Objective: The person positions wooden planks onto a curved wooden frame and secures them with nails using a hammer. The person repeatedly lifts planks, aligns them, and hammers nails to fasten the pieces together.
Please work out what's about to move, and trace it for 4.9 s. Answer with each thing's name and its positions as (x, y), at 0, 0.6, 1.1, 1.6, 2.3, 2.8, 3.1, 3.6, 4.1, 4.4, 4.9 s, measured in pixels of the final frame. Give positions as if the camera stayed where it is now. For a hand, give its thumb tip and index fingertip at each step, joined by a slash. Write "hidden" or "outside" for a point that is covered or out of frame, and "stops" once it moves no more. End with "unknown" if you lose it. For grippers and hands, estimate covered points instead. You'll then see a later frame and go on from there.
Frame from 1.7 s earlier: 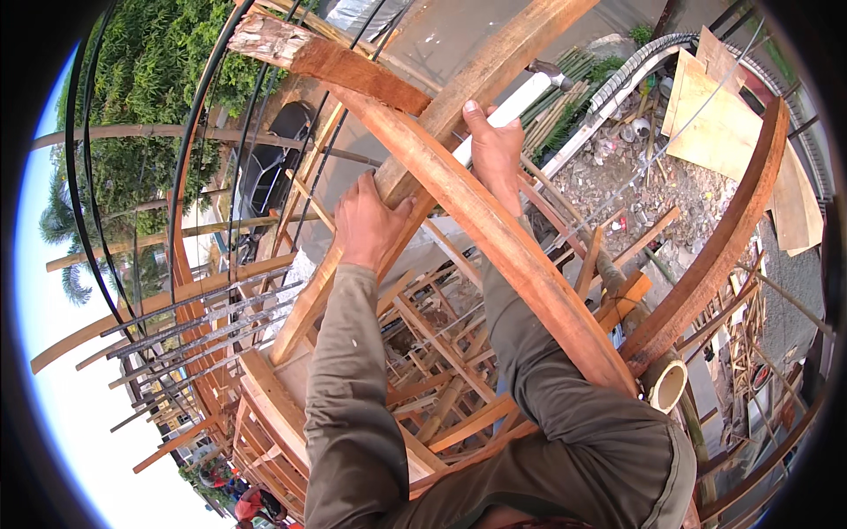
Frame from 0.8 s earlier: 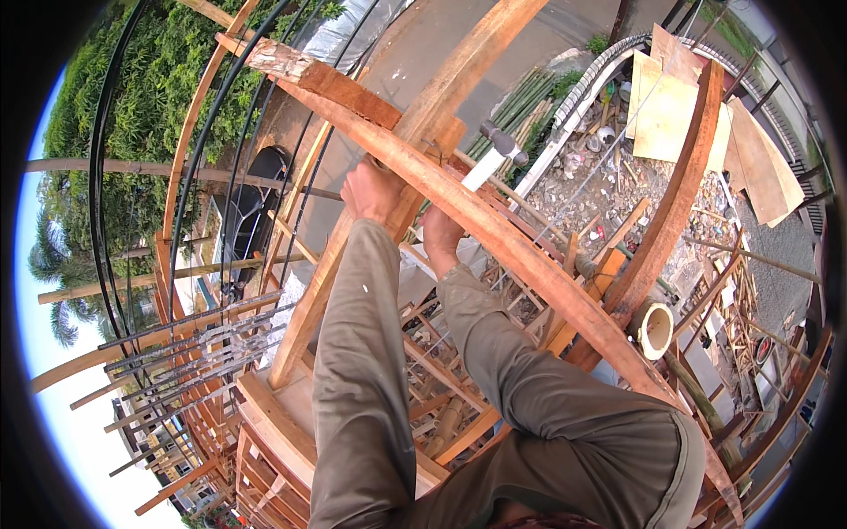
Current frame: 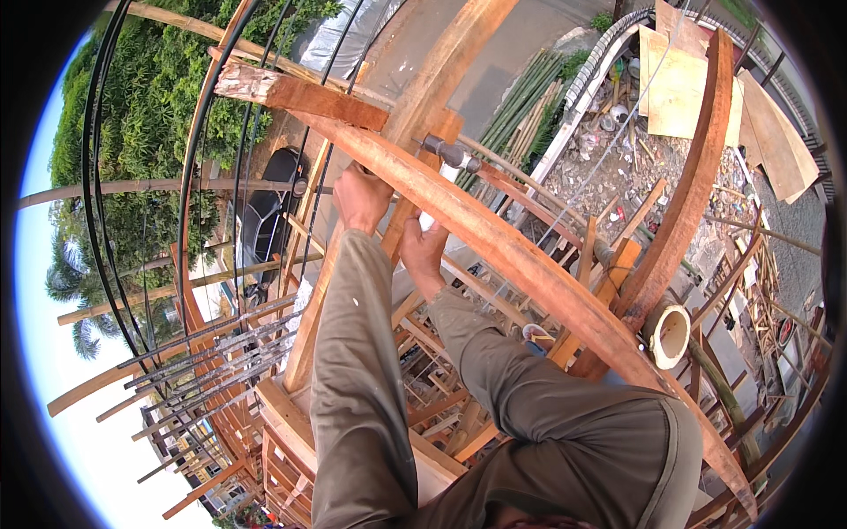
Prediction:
white-handled hammer: (446, 176) (485, 199) (475, 168) (452, 164) (469, 177) (469, 216) (495, 237) (428, 185) (470, 213) (466, 211) (465, 208)
left hand: (392, 169)/(372, 168) (394, 176)/(373, 171) (396, 174)/(373, 169) (395, 172)/(374, 167) (382, 205)/(349, 216) (378, 202)/(344, 213) (374, 209)/(342, 220) (372, 203)/(344, 212) (375, 195)/(344, 205) (371, 201)/(344, 212) (370, 209)/(343, 223)
right hand: (415, 212)/(418, 202) (421, 218)/(420, 210) (433, 194)/(430, 189) (453, 186)/(430, 182) (427, 194)/(427, 191) (425, 213)/(440, 207) (436, 221)/(448, 217) (401, 215)/(410, 208) (408, 201)/(418, 191) (420, 207)/(428, 204) (415, 210)/(421, 210)

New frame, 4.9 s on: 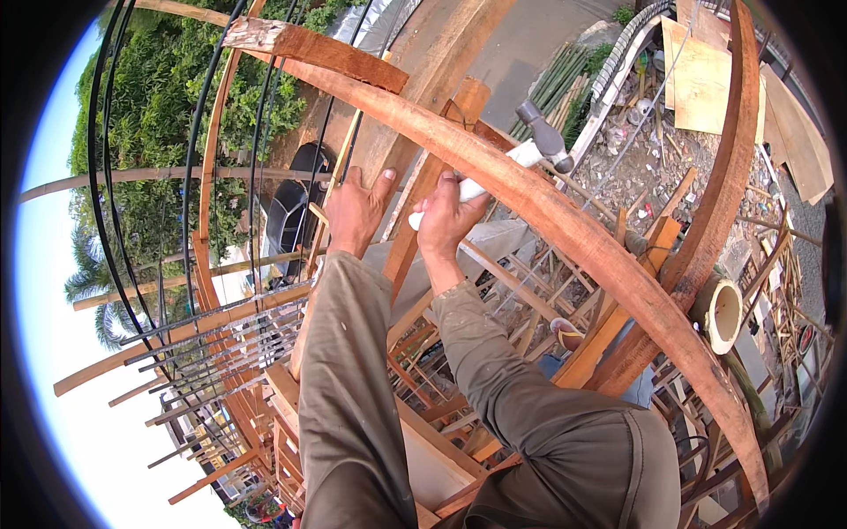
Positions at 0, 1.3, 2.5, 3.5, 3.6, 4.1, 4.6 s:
white-handled hammer: (500, 172) (482, 156) (497, 283) (546, 321) (544, 322) (543, 308) (551, 310)
left hand: (393, 170)/(363, 187) (405, 157)/(363, 156) (337, 290)/(315, 278) (475, 459)/(474, 461) (481, 461)/(477, 463) (490, 463)/(484, 469) (496, 464)/(482, 467)
right hand: (444, 172)/(451, 172) (432, 160)/(440, 160) (495, 293)/(502, 295) (558, 345)/(565, 332) (558, 345)/(564, 332) (562, 334)/(566, 308) (567, 332)/(574, 312)

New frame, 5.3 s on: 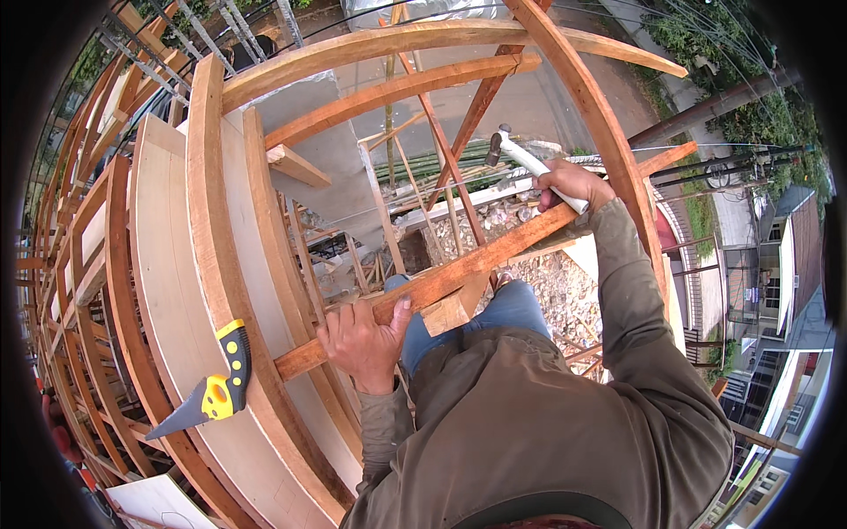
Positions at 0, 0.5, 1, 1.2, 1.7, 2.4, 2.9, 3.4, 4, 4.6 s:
white-handled hammer: (532, 164) (562, 139) (580, 152) (584, 153) (590, 169) (585, 161) (586, 146) (576, 148) (264, 53) (257, 69)
left hand: (408, 295)/(368, 318) (392, 297)/(356, 316) (378, 288)/(348, 308) (367, 286)/(342, 305) (357, 290)/(335, 305) (362, 285)/(333, 297) (363, 287)/(339, 300) (376, 290)/(355, 307) (395, 289)/(372, 311) (391, 295)/(367, 310)
right hand: (534, 183)/(534, 185) (562, 177)/(564, 172) (575, 183)/(576, 178) (576, 180)/(575, 171) (576, 185)/(575, 163) (574, 182)/(574, 164) (577, 176)/(574, 147) (575, 182)/(575, 182) (271, 68)/(270, 34) (266, 87)/(267, 71)

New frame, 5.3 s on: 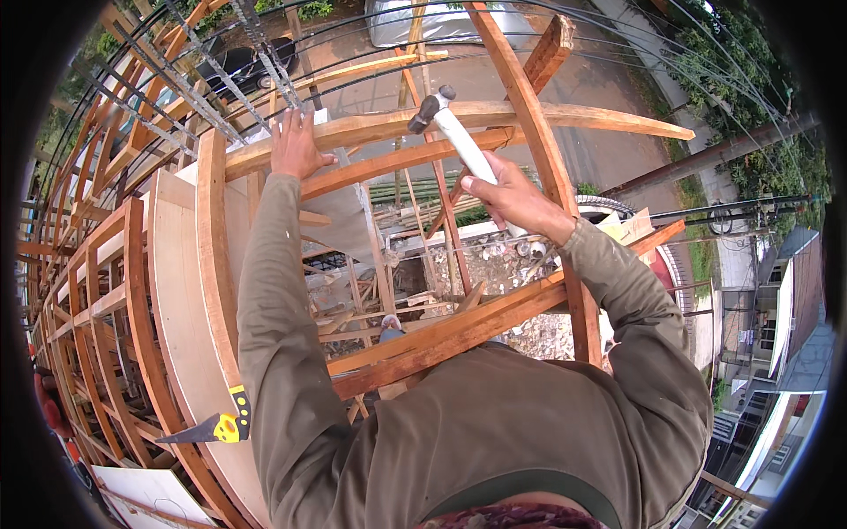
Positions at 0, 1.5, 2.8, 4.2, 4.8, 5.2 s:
white-handled hammer: (463, 145) (596, 205) (594, 201) (611, 192) (610, 203) (602, 206)
left hand: (329, 150)/(312, 109) (344, 158)/(326, 138) (339, 157)/(322, 135) (333, 128)/(327, 119) (328, 132)/(324, 115) (318, 157)/(308, 122)
right hand: (465, 182)/(464, 169) (582, 220)/(584, 209) (578, 215)/(579, 210) (595, 208)/(599, 193) (592, 215)/(599, 200) (580, 219)/(589, 207)

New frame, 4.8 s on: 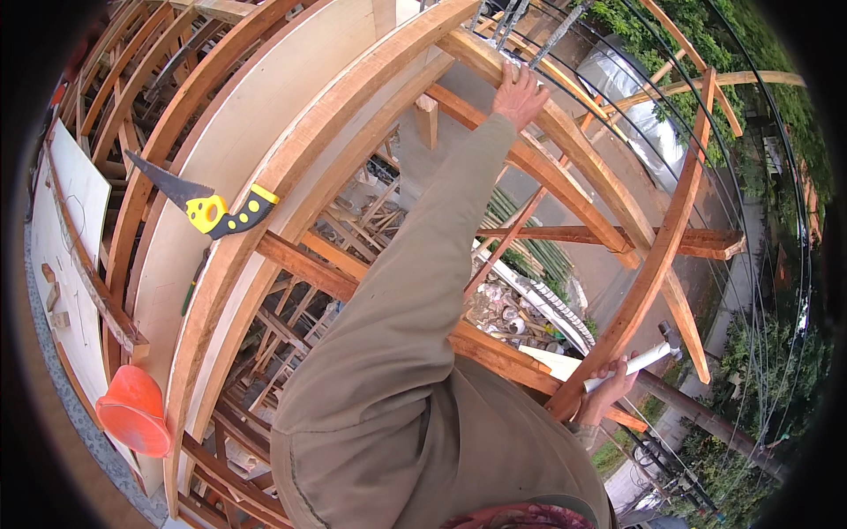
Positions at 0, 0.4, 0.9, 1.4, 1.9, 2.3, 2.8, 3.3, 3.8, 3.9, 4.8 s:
white-handled hammer: (642, 361) (637, 358) (643, 350) (649, 344) (642, 355) stops
left hand: (530, 99)/(540, 85) (503, 104)/(527, 75) (466, 211)/(453, 153) (106, 435)/(102, 436) (122, 352)/(123, 355) (121, 371)/(123, 373) (125, 400)/(127, 401) (124, 401)/(127, 402) (124, 413)/(128, 414) (125, 415)/(129, 417) (87, 428)/(83, 414)
right hand: (626, 356)/(636, 351) (619, 351)/(628, 348) (627, 341)/(639, 335) (628, 336)/(635, 331) (623, 348)/(634, 345) stops

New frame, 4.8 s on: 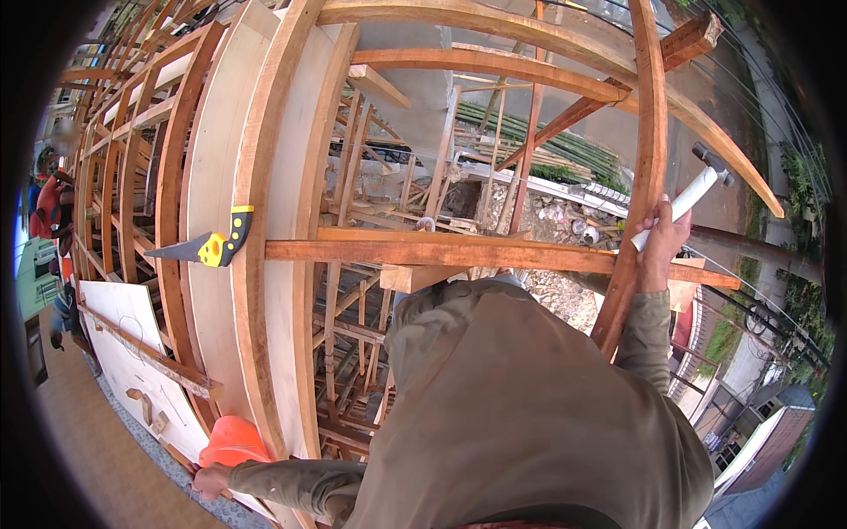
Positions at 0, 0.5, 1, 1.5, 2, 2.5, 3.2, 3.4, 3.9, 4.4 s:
white-handled hammer: (688, 198) (688, 199) (690, 191) (690, 185) (686, 196) (687, 203) (655, 166) (565, 120) (608, 142) (608, 142)
small bunch of metal nails: hidden (338, 199) (472, 210) (452, 194) (430, 189) (472, 104) (557, 79) (559, 31) (592, 98) (630, 110)
left hand: (191, 481)/(186, 470) (331, 195)/(335, 166) (465, 204)/(462, 169) (448, 202)/(455, 177) (424, 188)/(429, 187) (474, 98)/(482, 99) (563, 81)/(556, 83) (567, 29)/(560, 33) (600, 92)/(599, 95) (636, 105)/(634, 106)
right hand: (663, 194)/(675, 188) (664, 193)/(676, 188) (667, 183)/(674, 179) (665, 178)/(666, 181) (663, 192)/(674, 188) (663, 198)/(669, 203) (624, 178)/(632, 174) (549, 124)/(545, 129) (596, 120)/(597, 124) (592, 114)/(596, 126)

